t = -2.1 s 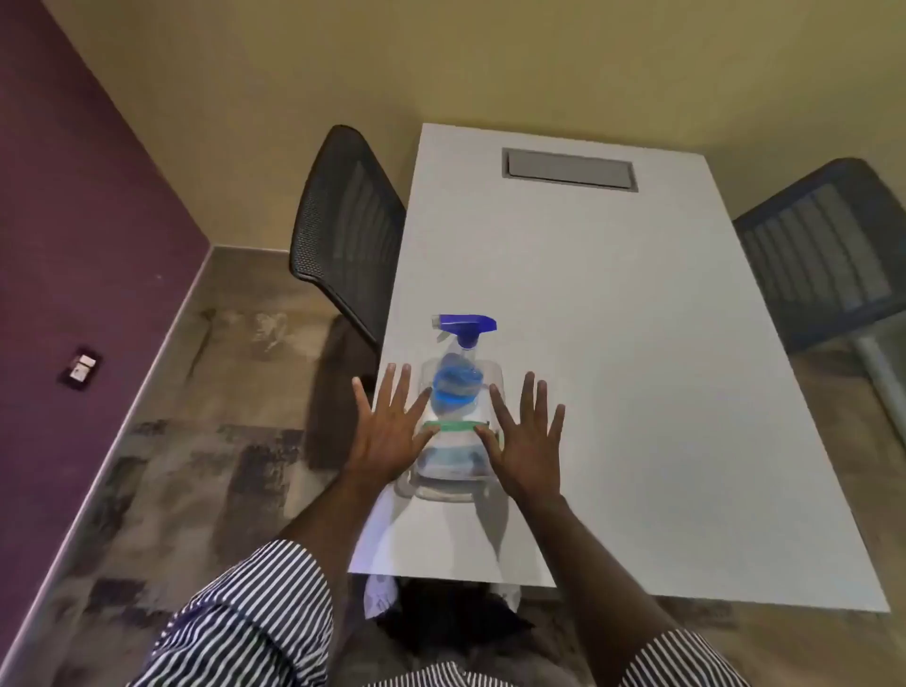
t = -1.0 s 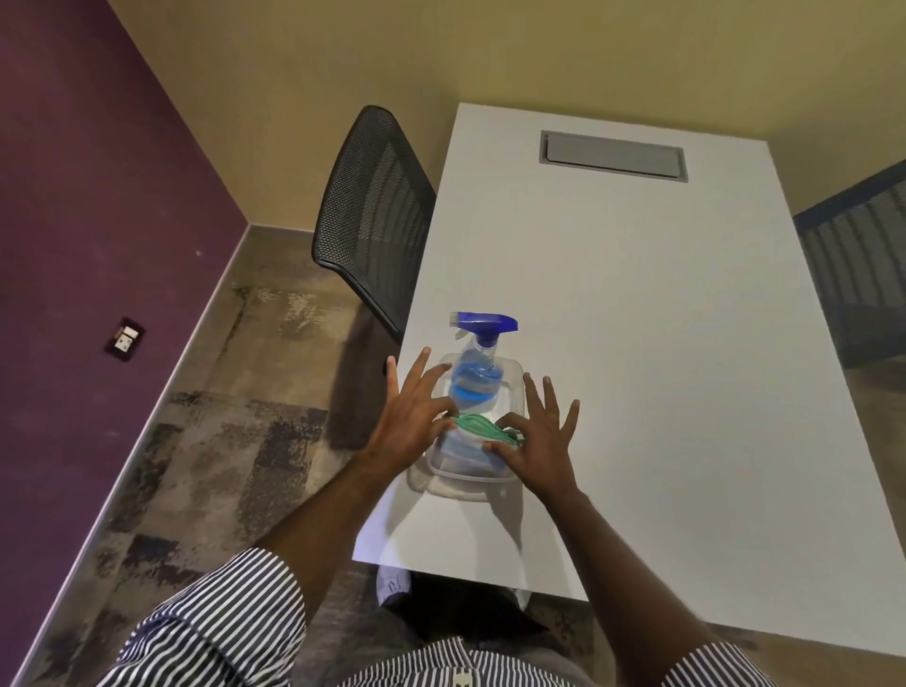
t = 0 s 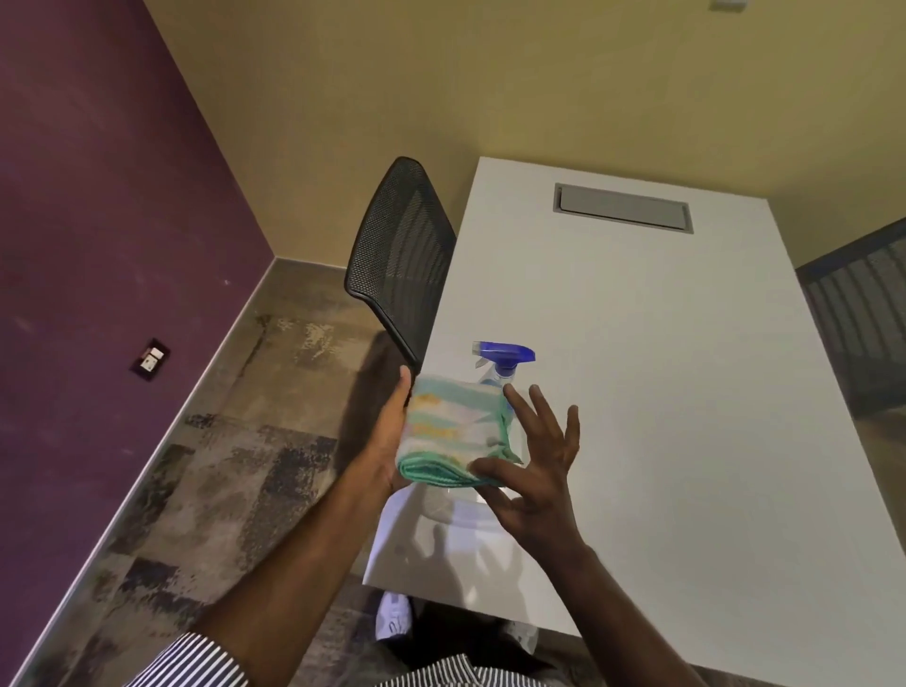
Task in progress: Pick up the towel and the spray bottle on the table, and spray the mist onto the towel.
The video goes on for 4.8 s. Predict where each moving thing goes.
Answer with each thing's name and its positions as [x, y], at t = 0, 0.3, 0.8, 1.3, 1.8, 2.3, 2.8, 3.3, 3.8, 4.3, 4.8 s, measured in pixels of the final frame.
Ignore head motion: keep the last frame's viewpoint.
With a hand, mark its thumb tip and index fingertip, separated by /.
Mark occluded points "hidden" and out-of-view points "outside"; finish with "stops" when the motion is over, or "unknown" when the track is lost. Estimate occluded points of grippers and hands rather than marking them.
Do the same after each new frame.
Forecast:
green and white striped towel: [453, 432] [447, 445] [442, 420] [418, 394] [390, 360] [340, 201] [318, 175] [326, 166] [351, 182] [376, 211] [400, 261]
spray bottle with blue nozzle: [498, 374] [498, 374] [498, 374] [495, 386] [504, 369] [441, 285] [439, 296] [454, 287] [476, 293] [493, 316] [491, 363]
left hand: [413, 367]/[467, 396] [446, 365]/[466, 360] [424, 349]/[432, 323] [384, 324]/[397, 302] [344, 290]/[362, 271] [280, 78]/[315, 73] [240, 32]/[273, 12] [245, 13]/outside [284, 46]/[313, 30] [329, 99]/[353, 87] [358, 175]/[374, 166]
right hand: [468, 465]/[472, 462] [463, 488]/[469, 484] [459, 472]/[463, 463] [496, 380]/[494, 340] [486, 352]/[483, 344] [397, 242]/[398, 211] [381, 168]/[387, 191] [388, 184]/[385, 167] [410, 211]/[416, 202] [454, 252]/[456, 267] [463, 346]/[465, 343]

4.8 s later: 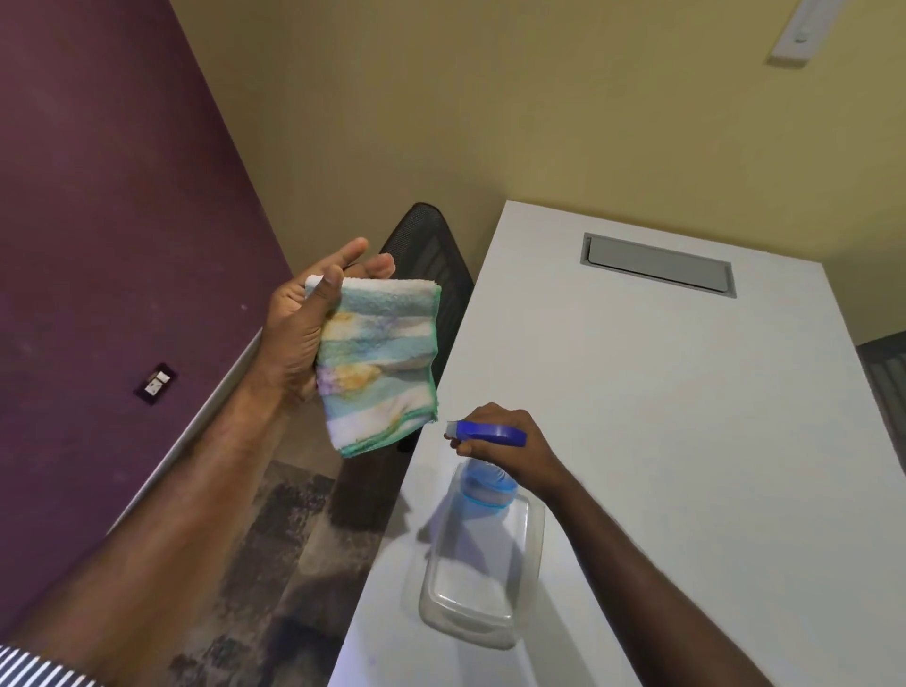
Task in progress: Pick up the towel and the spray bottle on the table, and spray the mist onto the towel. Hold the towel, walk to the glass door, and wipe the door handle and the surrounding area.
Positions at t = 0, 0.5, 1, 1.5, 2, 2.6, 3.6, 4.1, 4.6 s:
green and white striped towel: [378, 363] [396, 382] [428, 370] [663, 515] hidden hidden hidden hidden hidden
left hand: [338, 256]/[364, 240] [355, 287]/[385, 266] [382, 219]/[437, 208] [817, 224]/[877, 242] unknown
right hand: [458, 443]/[461, 436] [473, 469]/[460, 411] [547, 287]/[526, 255] [838, 342]/[779, 406] unknown

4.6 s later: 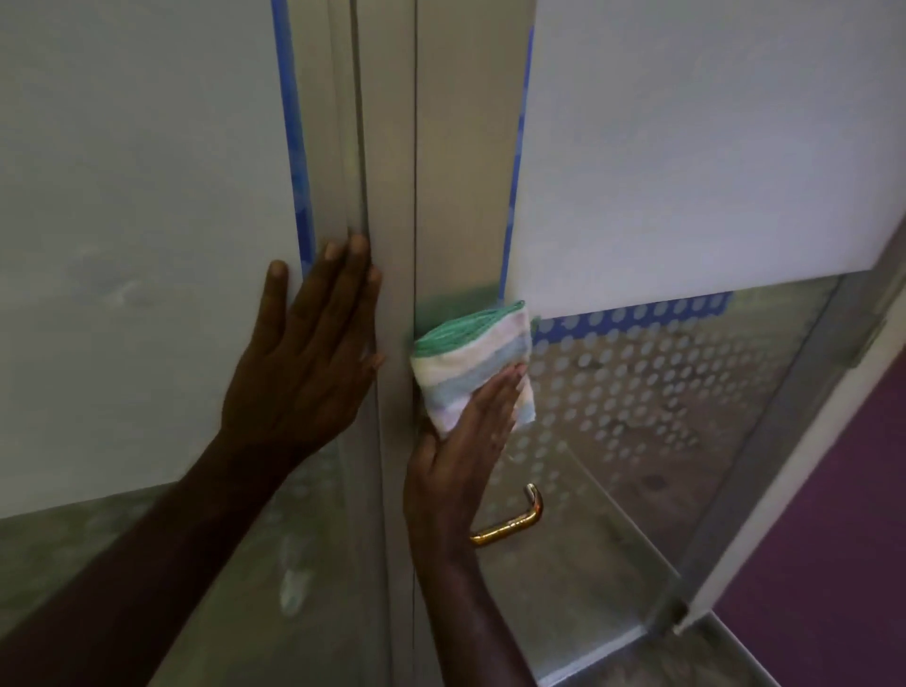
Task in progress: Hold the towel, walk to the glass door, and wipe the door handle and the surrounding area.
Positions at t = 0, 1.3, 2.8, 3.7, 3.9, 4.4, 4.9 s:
green and white striped towel: [473, 368] [473, 390] [490, 433] [490, 382] [469, 430] [488, 416] [489, 440]
left hand: [372, 334]/[358, 259] [396, 346]/[372, 266] stops
right hand: [434, 413]/[505, 374] [424, 403]/[473, 379] [440, 436]/[489, 425] [440, 406]/[477, 371] [426, 462]/[449, 428] [432, 425]/[463, 404] [443, 442]/[453, 430]

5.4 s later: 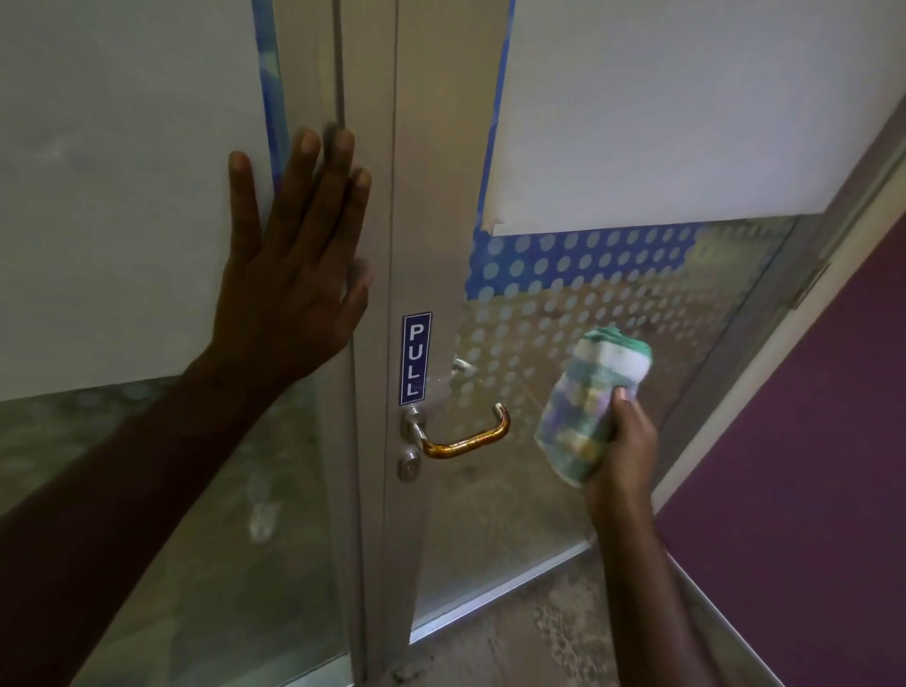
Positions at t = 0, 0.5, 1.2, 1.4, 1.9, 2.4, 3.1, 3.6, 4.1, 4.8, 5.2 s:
green and white striped towel: [592, 402] [458, 357] [555, 354] [622, 390] [486, 398] [480, 432] [443, 440] [468, 441] [462, 436] [469, 426] [484, 422]
left hand: [361, 249]/[342, 159] [369, 297]/[359, 227] [365, 295]/[359, 225] [370, 296]/[359, 225] [372, 298]/[360, 229] [385, 307]/[364, 227] stops
right hand: [615, 393]/[586, 381] [442, 364]/[451, 347] [578, 364]/[574, 335] [654, 390]/[638, 369] [462, 439]/[493, 382] [464, 439]/[477, 408] [407, 442]/[437, 402] [453, 438]/[455, 422] [443, 458]/[443, 430] [441, 409]/[496, 404] [485, 412]/[531, 405]

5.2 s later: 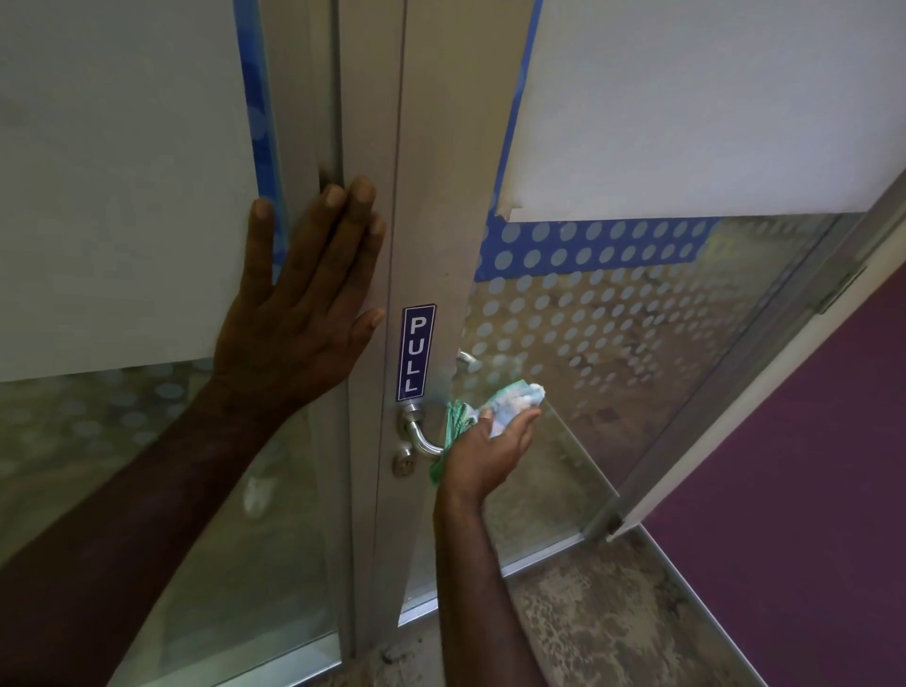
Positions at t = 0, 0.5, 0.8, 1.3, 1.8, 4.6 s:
green and white striped towel: [486, 422] [478, 423] [474, 423] [465, 424] [445, 445] [436, 494]

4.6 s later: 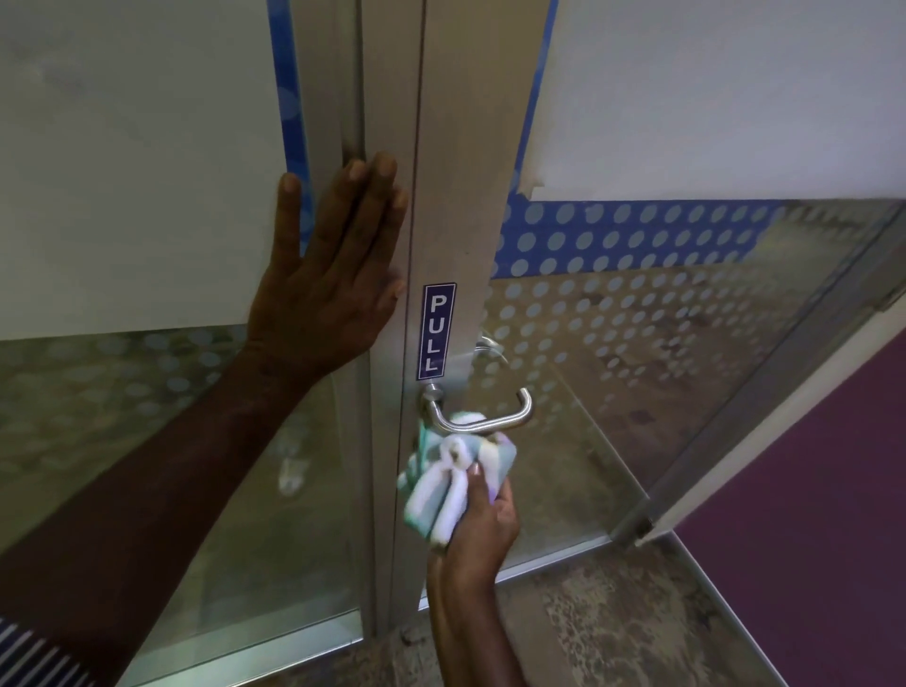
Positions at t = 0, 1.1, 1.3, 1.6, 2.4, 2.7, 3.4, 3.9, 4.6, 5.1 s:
green and white striped towel: [453, 472] [528, 400] [507, 409] [492, 431] [449, 405] [453, 410] [447, 412] [473, 421] [516, 406] [506, 446]
right hand: [468, 458]/[478, 438] [539, 396]/[542, 360] [515, 403]/[526, 373] [500, 426]/[498, 423] [441, 432]/[452, 401] [450, 437]/[445, 405] [413, 406]/[445, 424] [453, 447]/[455, 401] [530, 436]/[500, 406] [514, 440]/[531, 408]

